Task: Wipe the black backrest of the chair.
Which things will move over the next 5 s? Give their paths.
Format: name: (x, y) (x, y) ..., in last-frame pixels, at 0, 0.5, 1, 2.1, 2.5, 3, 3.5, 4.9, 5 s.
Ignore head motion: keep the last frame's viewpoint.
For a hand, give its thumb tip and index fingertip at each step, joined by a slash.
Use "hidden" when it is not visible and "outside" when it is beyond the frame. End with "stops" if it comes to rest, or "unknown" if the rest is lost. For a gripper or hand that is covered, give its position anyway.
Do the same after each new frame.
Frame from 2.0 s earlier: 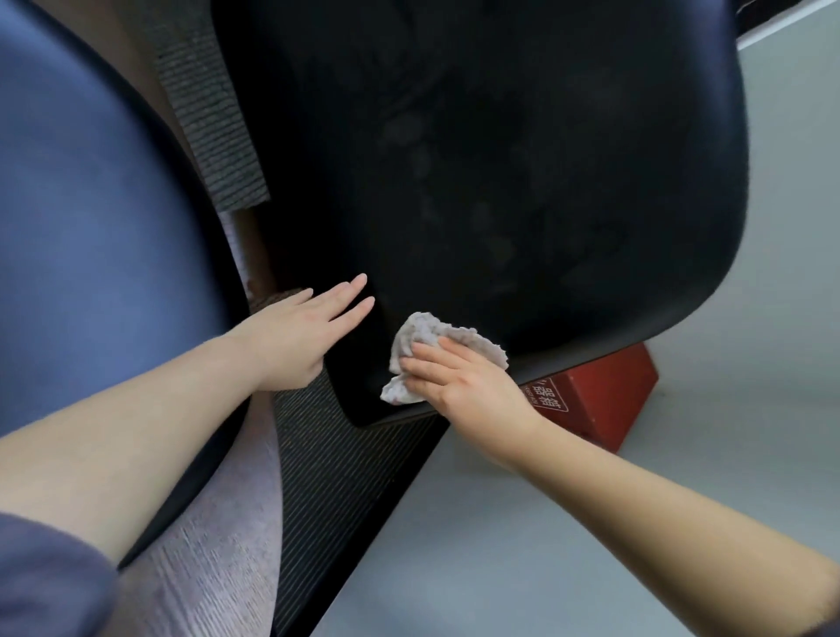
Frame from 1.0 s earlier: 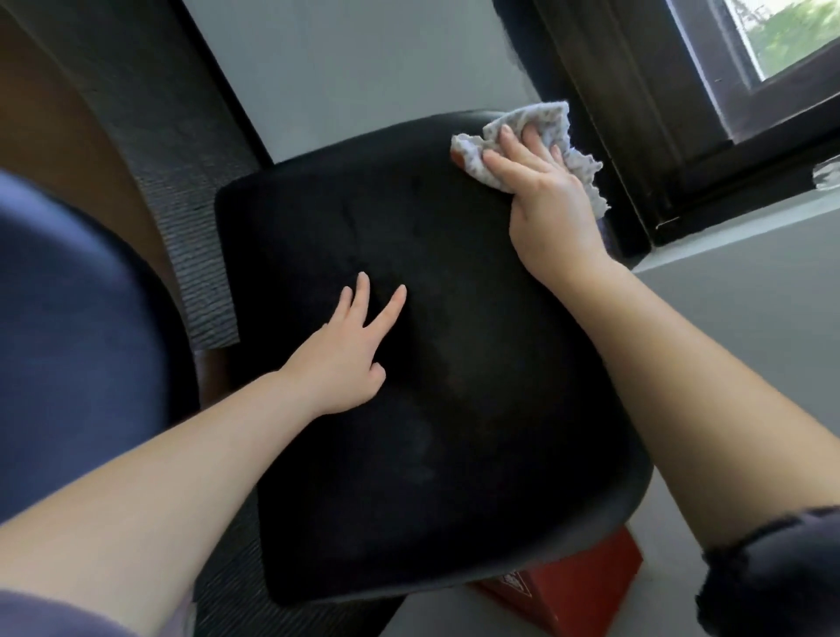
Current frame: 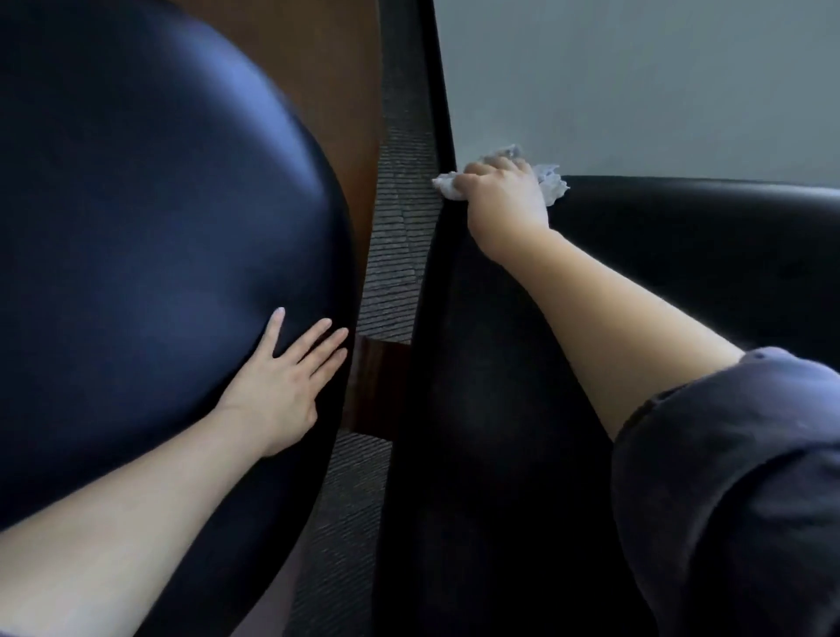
light grey cleaning cloth: (505, 173) (421, 353) (394, 581) (643, 291) (654, 416) (724, 579) outside outside outside
left hand: (324, 394)/(349, 339) (322, 413)/(335, 347) (262, 534)/(283, 449) (503, 485)/(509, 392) (493, 540)/(509, 448) (537, 611)/(585, 521) outside outside outside
right hand: (482, 197)/(463, 181) (398, 399)/(397, 400) outside (636, 341)/(589, 301) (653, 475)/(597, 431) outside/(660, 597) outside outside outside

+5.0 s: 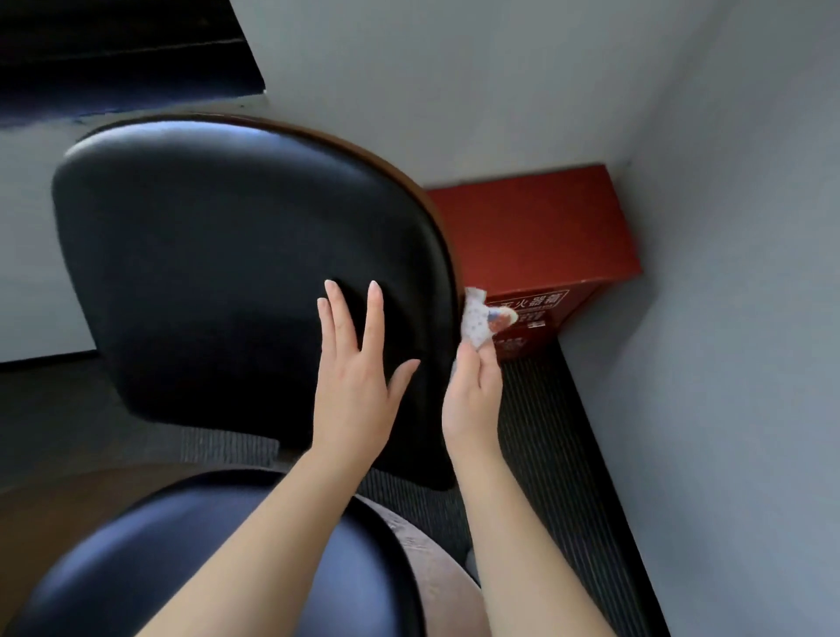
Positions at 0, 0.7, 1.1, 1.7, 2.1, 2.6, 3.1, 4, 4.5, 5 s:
light grey cleaning cloth: (479, 320) (471, 472) (410, 485) (339, 467) (319, 473) (252, 435) (362, 355) (387, 363) (391, 397) (167, 316)
left hand: (413, 358)/(371, 283) (316, 474)/(354, 424) (298, 472)/(343, 431) (261, 479)/(293, 434) (301, 480)/(303, 488) (250, 439)/(231, 434) (384, 376)/(381, 361) (410, 385)/(412, 375) (407, 416)/(410, 411) (197, 319)/(189, 315)
right hand: (460, 345)/(460, 304) (443, 494)/(474, 442) (412, 490)/(400, 486) (343, 476)/(338, 466) (322, 507)/(310, 482) (374, 453)/(357, 431) (407, 310)/(409, 242) (431, 311)/(406, 259) (433, 317)/(396, 267) (285, 288)/(236, 246)

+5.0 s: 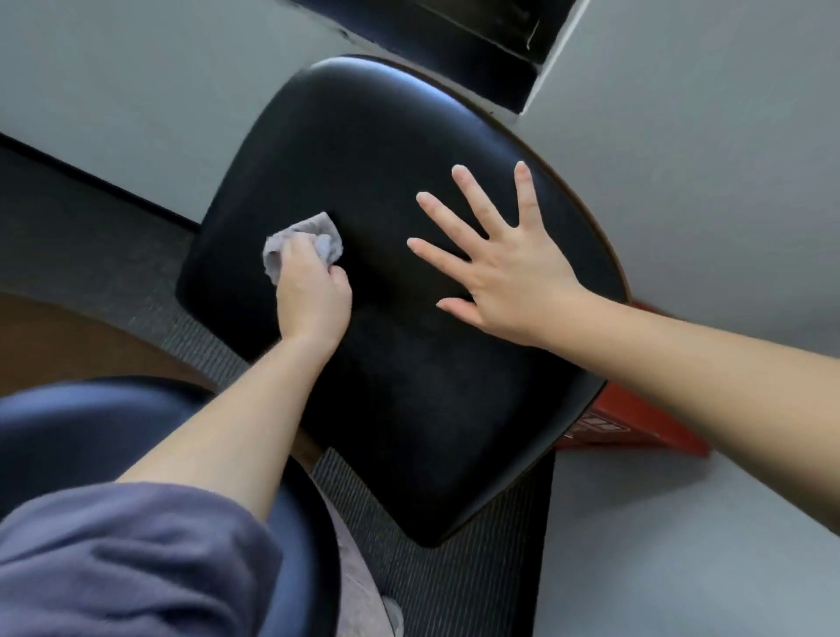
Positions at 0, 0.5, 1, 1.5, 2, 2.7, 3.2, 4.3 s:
light grey cleaning cloth: (303, 246) (329, 281) (411, 380) (351, 362) (233, 315) (237, 326) (346, 427) (328, 430)
left hand: (325, 264)/(321, 257) (342, 308)/(344, 299) (423, 401)/(429, 404) (372, 379)/(371, 379) (243, 335)/(241, 328) (247, 344)/(246, 339) (364, 446)/(362, 443) (344, 448)/(344, 446)
right hand: (438, 294)/(418, 230) (442, 291)/(420, 230) (442, 291)/(419, 230) (400, 302)/(371, 240) (358, 327)/(324, 280) (356, 335)/(325, 281) (356, 340)/(327, 290) (343, 366)/(315, 322)

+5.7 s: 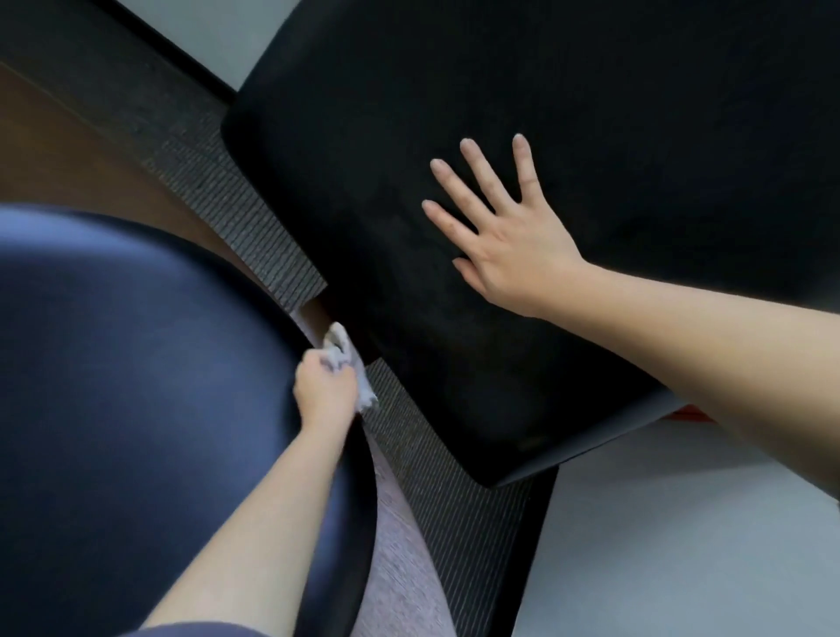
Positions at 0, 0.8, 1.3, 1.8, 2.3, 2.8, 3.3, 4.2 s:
light grey cleaning cloth: (346, 364) (234, 173) (331, 302) (440, 448) (420, 434) (453, 375) (533, 365) (488, 30)
left hand: (339, 365)/(337, 368) (236, 185)/(248, 156) (325, 314)/(327, 279) (439, 455)/(437, 421) (411, 431)/(412, 399) (447, 393)/(451, 346) (547, 404)/(564, 346) (300, 248)/(296, 186)
right hand: (452, 254)/(432, 191) (452, 256)/(428, 191) (450, 256)/(426, 191) (452, 253)/(430, 191) (456, 250)/(435, 190) (467, 251)/(442, 195) (567, 240)/(536, 166) (522, 56)/(504, 10)

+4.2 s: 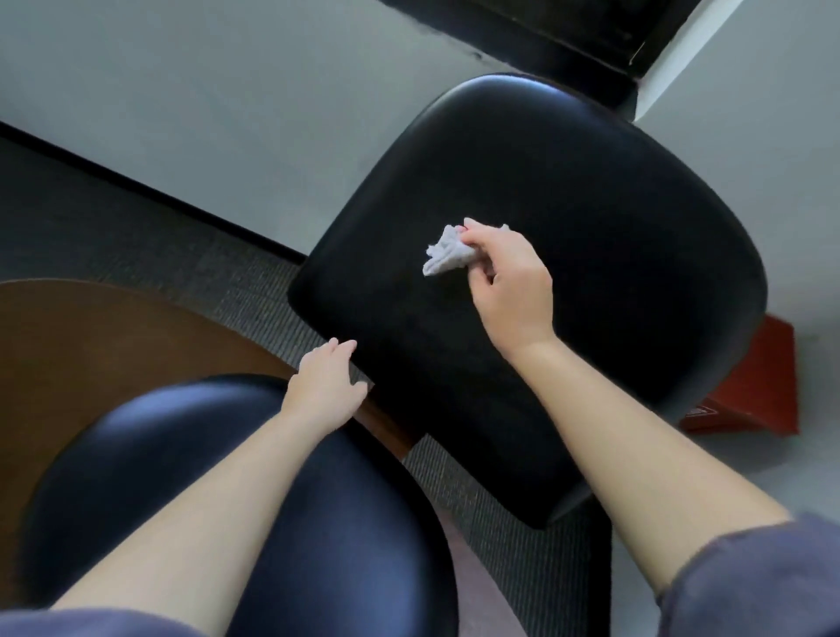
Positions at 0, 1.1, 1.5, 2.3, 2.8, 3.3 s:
light grey cleaning cloth: (455, 250) (355, 265) (350, 438) outside outside outside
left hand: (362, 378)/(350, 335) (288, 470)/(302, 407) (279, 494)/(283, 430) outside outside outside
right hand: (478, 258)/(462, 239) (367, 285)/(358, 291) (363, 455)/(349, 447) outside outside outside

